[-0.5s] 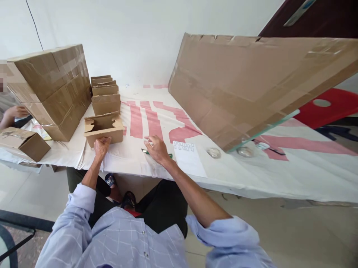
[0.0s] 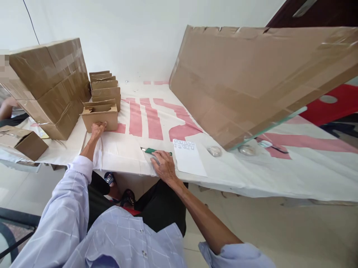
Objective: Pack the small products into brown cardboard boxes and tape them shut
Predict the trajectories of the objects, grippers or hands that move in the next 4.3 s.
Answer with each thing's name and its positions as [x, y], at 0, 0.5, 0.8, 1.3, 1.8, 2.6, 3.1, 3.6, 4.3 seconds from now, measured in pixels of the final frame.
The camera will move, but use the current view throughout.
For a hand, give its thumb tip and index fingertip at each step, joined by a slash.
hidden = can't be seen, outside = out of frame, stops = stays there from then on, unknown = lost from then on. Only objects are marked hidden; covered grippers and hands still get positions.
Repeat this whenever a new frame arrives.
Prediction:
small brown cardboard box with tape remnants: [23, 144] [23, 144] [23, 144] [22, 146] [36, 143] [90, 150] [113, 156] [120, 157] [121, 159]
right hand: [152, 158]/[150, 154] [153, 161]/[151, 158] [153, 162]/[151, 159] [152, 160]/[150, 157] [153, 158]/[150, 155] [153, 158]/[151, 152] [152, 156]/[150, 150] [156, 157]/[153, 152] [150, 148]/[147, 143]

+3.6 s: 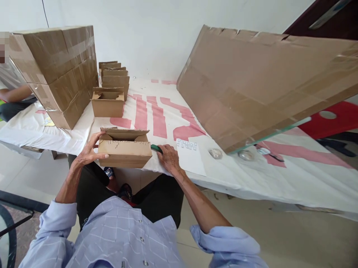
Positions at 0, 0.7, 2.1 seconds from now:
left hand: [109, 156]/[106, 133] [111, 159]/[108, 142] [111, 162]/[108, 141]
right hand: [159, 153]/[156, 147] [155, 143]/[152, 138] [139, 140]/[135, 142]

